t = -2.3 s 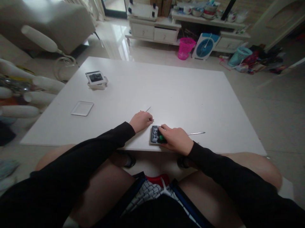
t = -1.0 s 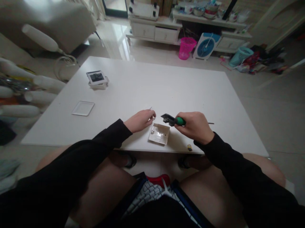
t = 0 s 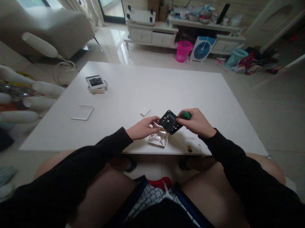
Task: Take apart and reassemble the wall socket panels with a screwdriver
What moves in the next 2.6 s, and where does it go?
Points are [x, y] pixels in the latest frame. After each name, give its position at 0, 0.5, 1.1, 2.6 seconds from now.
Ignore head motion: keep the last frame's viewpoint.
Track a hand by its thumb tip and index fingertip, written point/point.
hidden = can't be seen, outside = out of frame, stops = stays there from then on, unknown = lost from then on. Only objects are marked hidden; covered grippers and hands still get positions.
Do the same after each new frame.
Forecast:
green-handled screwdriver: [187, 115] [175, 124] [174, 124] [179, 120]
black socket module: [171, 122] [163, 131] stops
left hand: [160, 129]/[162, 123] [151, 139]/[156, 122] [146, 115]/[147, 114] [155, 139]/[155, 132]
right hand: [177, 119]/[178, 122] [168, 129]/[170, 131] [169, 128]/[169, 130] [173, 123]/[174, 125]

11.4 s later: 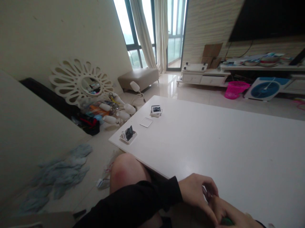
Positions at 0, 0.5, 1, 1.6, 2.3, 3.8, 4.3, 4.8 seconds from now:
green-handled screwdriver: [227, 222] [229, 209] [229, 208] [229, 207] [234, 204] [231, 198] [230, 195] [230, 196]
left hand: outside/[216, 199] [222, 220]/[219, 188] [223, 212]/[219, 188] [224, 200]/[219, 184] [225, 202]/[221, 182] [220, 207]/[217, 183] [222, 210]/[218, 184] [222, 211]/[217, 183]
right hand: [214, 227]/outside [216, 209]/[224, 226] [216, 201]/outside [220, 190]/[218, 218] [225, 184]/[224, 199] [222, 189]/[223, 199] [221, 188]/[222, 196] [220, 189]/[221, 199]

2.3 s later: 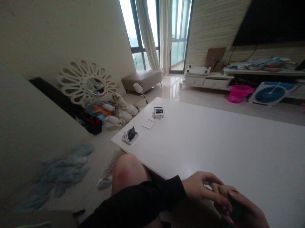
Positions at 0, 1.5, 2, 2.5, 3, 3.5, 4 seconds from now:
green-handled screwdriver: [237, 210] [234, 204] [233, 200] [233, 201] [234, 203] [235, 202] [228, 201]
left hand: [228, 207]/[223, 187] [223, 213]/[220, 188] [225, 216]/[220, 189] [224, 217]/[219, 188] [225, 218]/[220, 188] [224, 218]/[218, 190] [221, 213]/[221, 187]
right hand: [228, 188]/[227, 205] [224, 194]/[225, 205] [224, 193]/[225, 201] [223, 194]/[223, 205] [225, 198]/[224, 208] [223, 197]/[221, 204] [218, 202]/[221, 207]

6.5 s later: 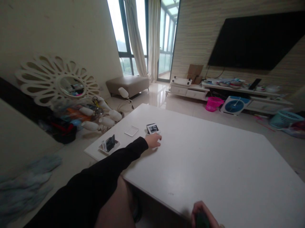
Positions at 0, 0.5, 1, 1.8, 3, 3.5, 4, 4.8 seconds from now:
green-handled screwdriver: hidden [232, 170] [229, 174] [229, 176] [247, 182] stops
black socket module: [153, 129] [161, 136] [163, 137] [183, 162] [191, 169] [194, 171] [176, 150] [178, 159]
white socket back box: [151, 132] [162, 144] [165, 144] [190, 173] [208, 182] stops
white square socket frame: [153, 131] [162, 140] [163, 140] [182, 167] [192, 177] [213, 163] [217, 181] [213, 197]
left hand: [159, 144]/[161, 141] [162, 142]/[162, 129] [157, 147]/[162, 132] [172, 174]/[183, 156] [181, 172]/[184, 165] [185, 164]/[182, 165] [170, 145]/[169, 146] [167, 163]/[166, 162]

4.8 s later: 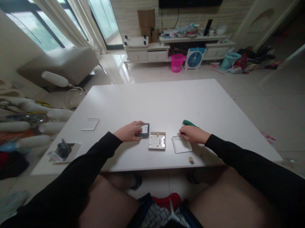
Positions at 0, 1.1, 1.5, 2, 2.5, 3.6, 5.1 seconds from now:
black socket module: [144, 130] [141, 137] [139, 133] stops
white socket back box: [157, 141] [157, 141] [158, 140] [160, 140] [162, 142] [161, 144] [173, 156]
small brass-colored piece: [191, 160] [191, 160] [191, 160] [191, 160] [191, 160] [191, 160] [169, 145]
left hand: [139, 137]/[136, 137] [138, 147]/[147, 129] [154, 151]/[159, 135] [152, 148]/[161, 134] [158, 152]/[158, 140] [155, 155]/[161, 140] [168, 164]/[171, 150]
right hand: [182, 134]/[183, 137] [181, 136]/[182, 137] [180, 136]/[182, 137] [179, 136]/[182, 138] [180, 136]/[182, 138] [176, 137]/[178, 138] [168, 154]/[168, 153]

